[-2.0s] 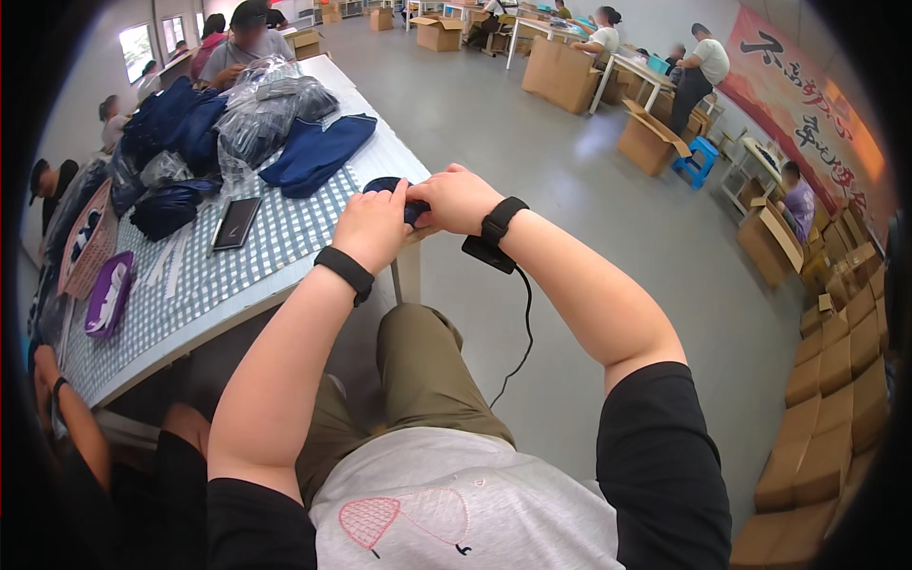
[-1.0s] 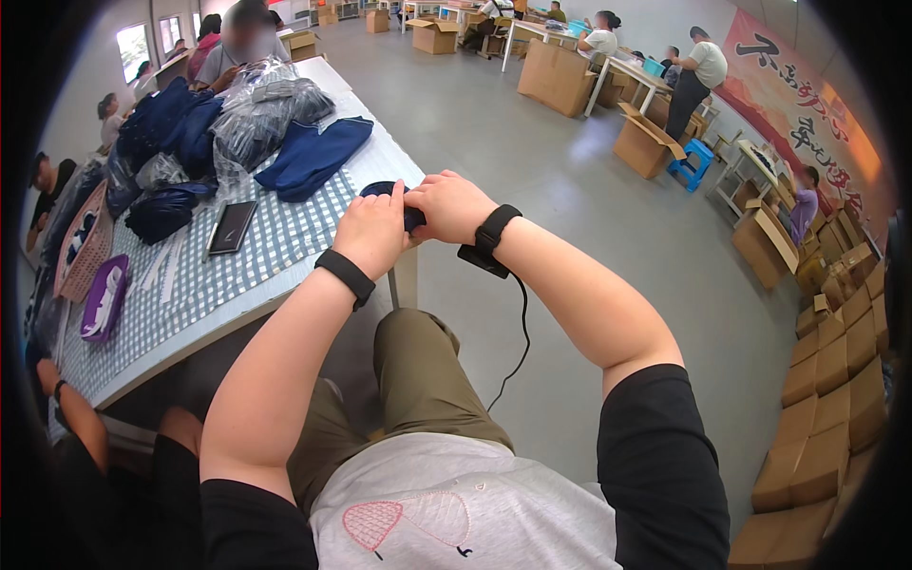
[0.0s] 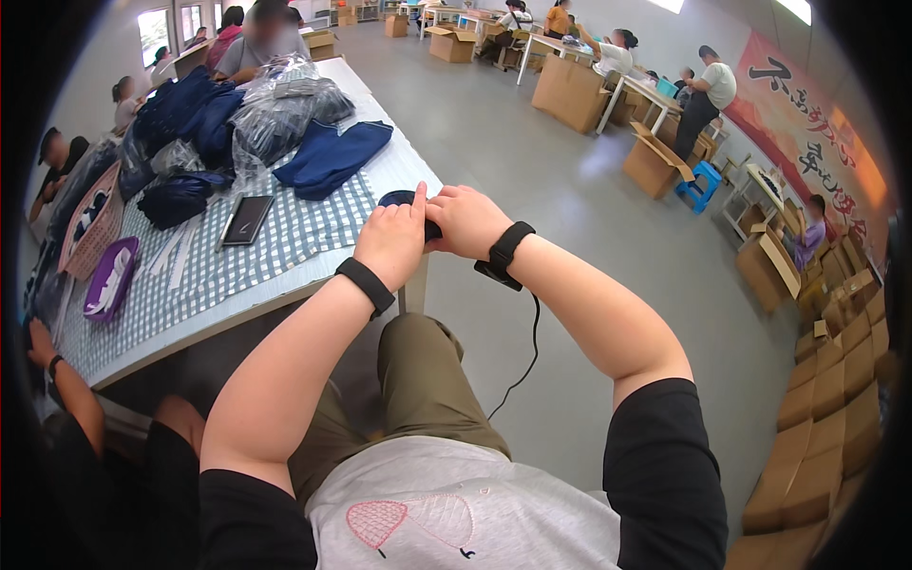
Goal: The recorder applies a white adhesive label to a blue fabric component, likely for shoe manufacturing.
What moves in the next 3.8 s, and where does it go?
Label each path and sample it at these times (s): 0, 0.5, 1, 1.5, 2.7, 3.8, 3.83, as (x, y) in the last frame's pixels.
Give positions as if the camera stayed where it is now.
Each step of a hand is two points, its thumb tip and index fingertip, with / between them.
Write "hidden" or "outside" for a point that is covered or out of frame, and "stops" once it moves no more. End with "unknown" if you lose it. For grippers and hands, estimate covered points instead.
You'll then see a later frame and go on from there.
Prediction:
rolled navy blue fabric piece: (418, 215) (423, 234) (421, 256) (416, 269) (417, 315) (410, 322) (410, 322)
left hand: (428, 240)/(424, 185) (427, 257)/(423, 199) (422, 277)/(420, 225) (418, 292)/(415, 254) (415, 319)/(420, 272) (409, 325)/(415, 281) (409, 326)/(414, 283)
right hand: (433, 249)/(434, 220) (440, 258)/(441, 236) (430, 286)/(433, 254) (427, 298)/(426, 260) (427, 334)/(433, 315) (417, 340)/(425, 324) (417, 342)/(425, 326)

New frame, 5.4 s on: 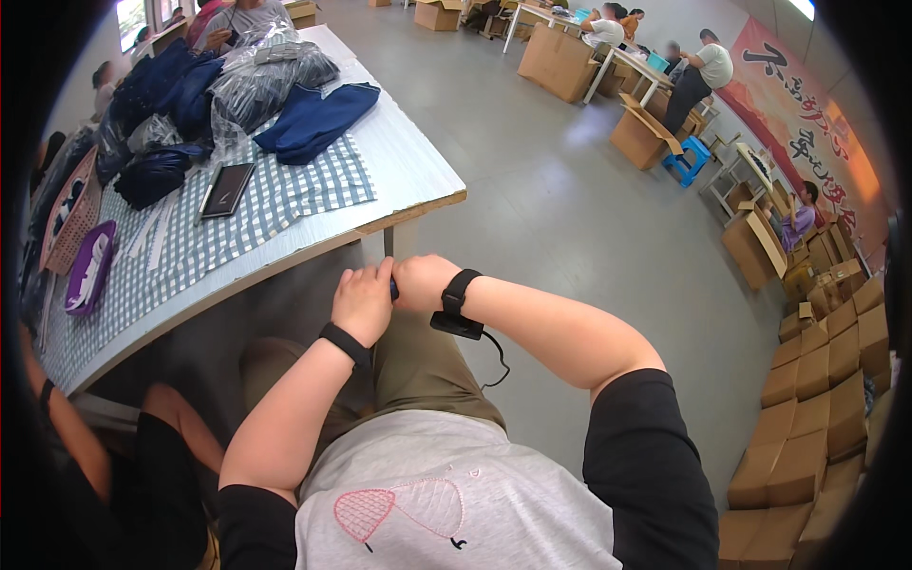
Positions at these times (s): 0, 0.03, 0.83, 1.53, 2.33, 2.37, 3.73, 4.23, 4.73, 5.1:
rolled navy blue fabric piece: (393, 288) (393, 288) (392, 287) (381, 296) (384, 301) (382, 301) (397, 323) (412, 324) (387, 319) (370, 307)
left hand: (387, 293)/(392, 263) (387, 294)/(392, 265) (386, 290)/(391, 261) (390, 311)/(380, 286) (384, 310)/(380, 292) (383, 310)/(379, 292) (396, 341)/(385, 322) (385, 338)/(407, 310) (374, 338)/(384, 302) (361, 321)/(371, 284)
right hand: (403, 305)/(407, 281) (403, 306)/(406, 282) (401, 297)/(406, 285) (397, 295)/(393, 281) (398, 315)/(399, 295) (396, 313)/(396, 292) (403, 337)/(402, 315) (408, 341)/(418, 338) (383, 324)/(381, 325) (378, 328)/(378, 280)

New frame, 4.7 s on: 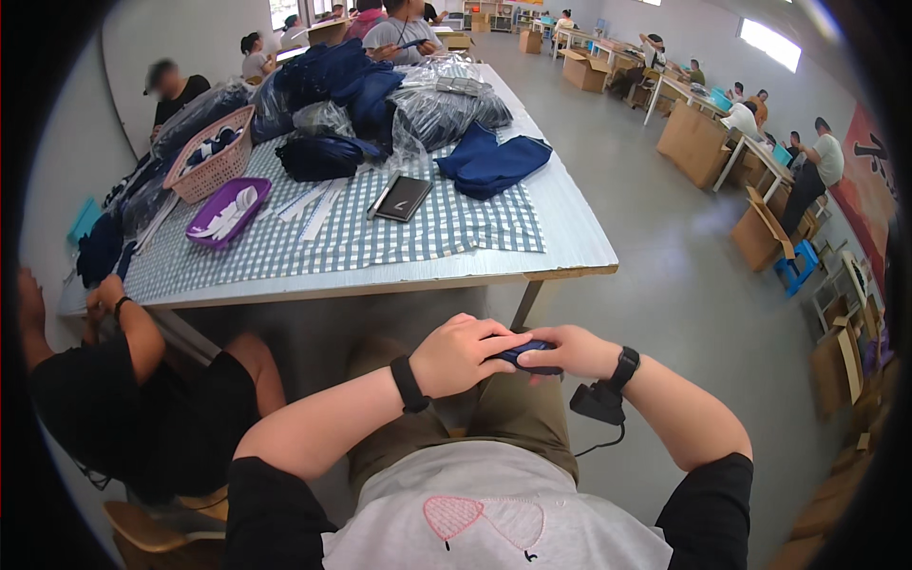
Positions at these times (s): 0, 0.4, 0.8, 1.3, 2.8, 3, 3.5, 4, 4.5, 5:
rolled navy blue fabric piece: (527, 355) (524, 341) (539, 338) (529, 330) (548, 322) (542, 316) (522, 315) (521, 325) (520, 337) (517, 338)
white label strip with blue print: (322, 211) (322, 211) (322, 211) (322, 211) (322, 211) (322, 211) (322, 211) (322, 211) (329, 211) (345, 234)
left hand: (510, 368)/(530, 339) (512, 349)/(529, 321) (519, 346)/(535, 321) (517, 339)/(533, 319) (505, 358)/(501, 340) (493, 348)/(490, 325) (476, 329)/(456, 287) (398, 262)/(394, 246) (329, 248)/(324, 230) (318, 279)/(325, 257)
right hand: (525, 358)/(518, 359) (528, 360)/(537, 320) (541, 356)/(551, 315) (538, 344)/(542, 304) (579, 339)/(581, 303) (571, 331)/(577, 295) (536, 328)/(534, 307) (536, 341)/(532, 317) (536, 351)/(537, 328) (532, 352)/(534, 328)

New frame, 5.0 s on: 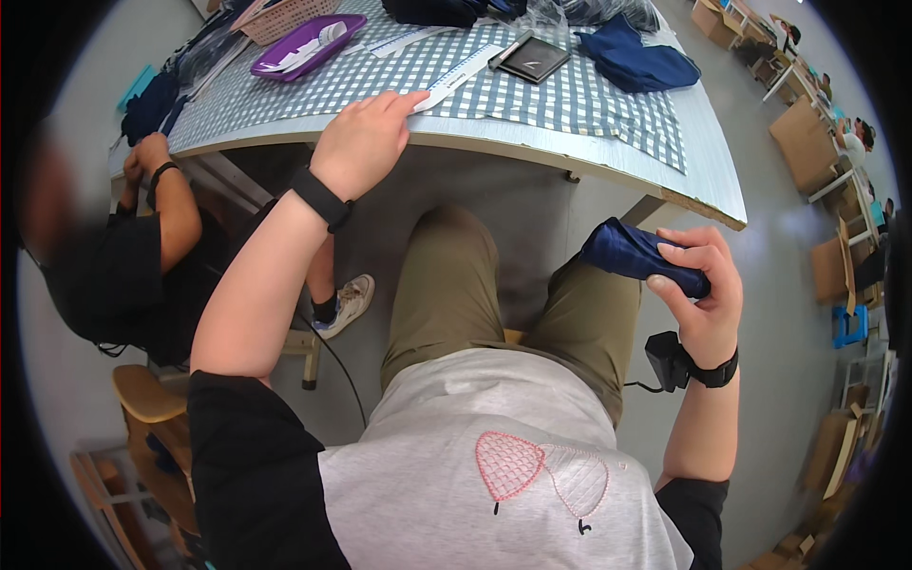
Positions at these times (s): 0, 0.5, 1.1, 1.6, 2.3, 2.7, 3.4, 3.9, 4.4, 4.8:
rolled navy blue fabric piece: (646, 258) (635, 258) (557, 292) (542, 273) (570, 259) (563, 265) (563, 268) (562, 269) (550, 271) (558, 272)
white label strip with blue print: (456, 77) (419, 90) (474, 231) (522, 228) (546, 227) (539, 239) (551, 234) (560, 245) (557, 254) (562, 261)
left hand: (409, 123)/(423, 99) (378, 81)/(382, 66) (476, 147)/(466, 124) (533, 201)/(529, 160) (554, 209)/(563, 198) (546, 202)/(556, 176) (557, 206)/(556, 191) (566, 224)/(573, 212) (555, 229)/(565, 214) (555, 232)/(566, 220)
right hand: (656, 281)/(671, 254) (648, 279)/(661, 253) (578, 322)/(586, 287) (566, 299)/(573, 264) (589, 287)/(598, 257) (585, 292)/(592, 261) (578, 291)/(585, 262) (578, 294)/(582, 267) (569, 297)/(570, 268) (569, 298)/(572, 272)

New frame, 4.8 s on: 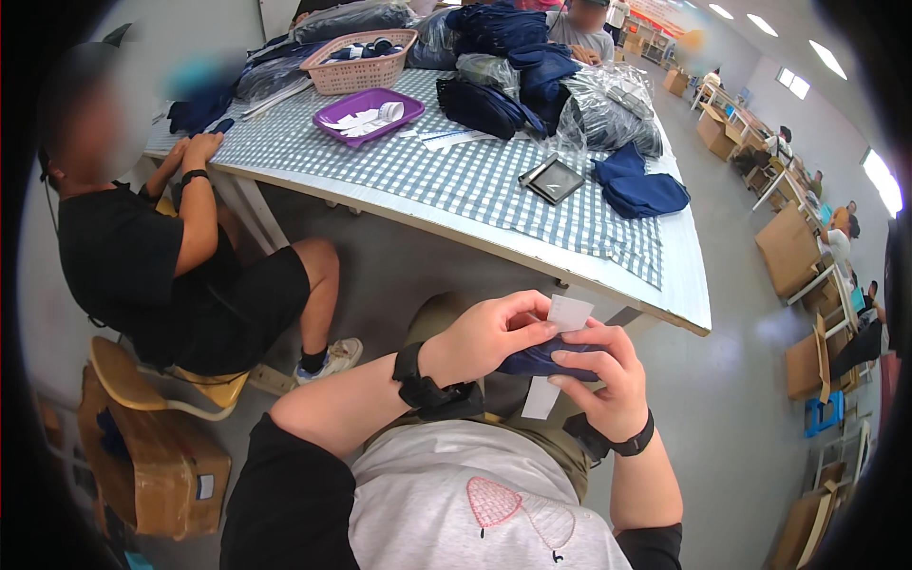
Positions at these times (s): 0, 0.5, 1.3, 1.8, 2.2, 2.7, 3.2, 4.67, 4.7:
rolled navy blue fabric piece: (553, 358) (553, 356) (553, 360) (532, 334) (603, 363) (634, 382) (632, 381) (608, 381) (610, 380)
white label strip with blue print: (557, 349) (557, 348) (556, 346) (540, 377) (594, 419) (609, 435) (610, 436) (610, 389) (611, 389)
left hand: (555, 327)/(563, 319) (553, 326)/(562, 325) (553, 336)/(555, 333) (517, 313)/(526, 317) (587, 375)/(604, 348) (627, 380)/(638, 370) (633, 382)/(643, 372) (597, 399)/(619, 374) (598, 399)/(620, 374)
right hand: (558, 379)/(564, 358) (558, 376)/(564, 356) (556, 378)/(567, 356) (532, 369)/(543, 349) (587, 391)/(605, 377) (614, 399)/(630, 390) (617, 404)/(635, 395) (609, 406)/(628, 389) (610, 406)/(629, 389)

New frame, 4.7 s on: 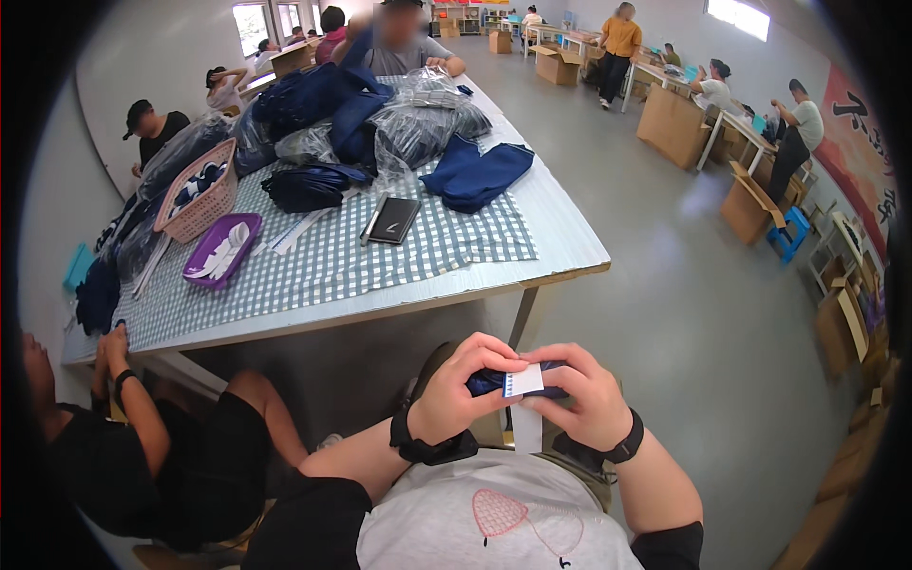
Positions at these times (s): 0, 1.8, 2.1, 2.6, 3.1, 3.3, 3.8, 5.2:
rolled navy blue fabric piece: (519, 380) (540, 352) (542, 359) (540, 365) (536, 373) (534, 380) (538, 379) (544, 369)
white label strip with blue print: (524, 388) (549, 359) (550, 367) (557, 367) (556, 370) (552, 378) (555, 381) (557, 373)
left hand: (521, 400)/(525, 370) (534, 377)/(542, 332) (534, 385)/(543, 340) (538, 390)/(527, 341) (533, 396)/(518, 354) (532, 402)/(518, 361) (538, 403)/(523, 365) (538, 390)/(544, 361)
right hand: (531, 402)/(538, 381) (556, 362)/(556, 340) (554, 372)/(557, 349) (556, 377)/(561, 353) (558, 383)/(561, 352) (554, 391)/(558, 360) (557, 393)/(559, 364) (564, 382)/(558, 367)

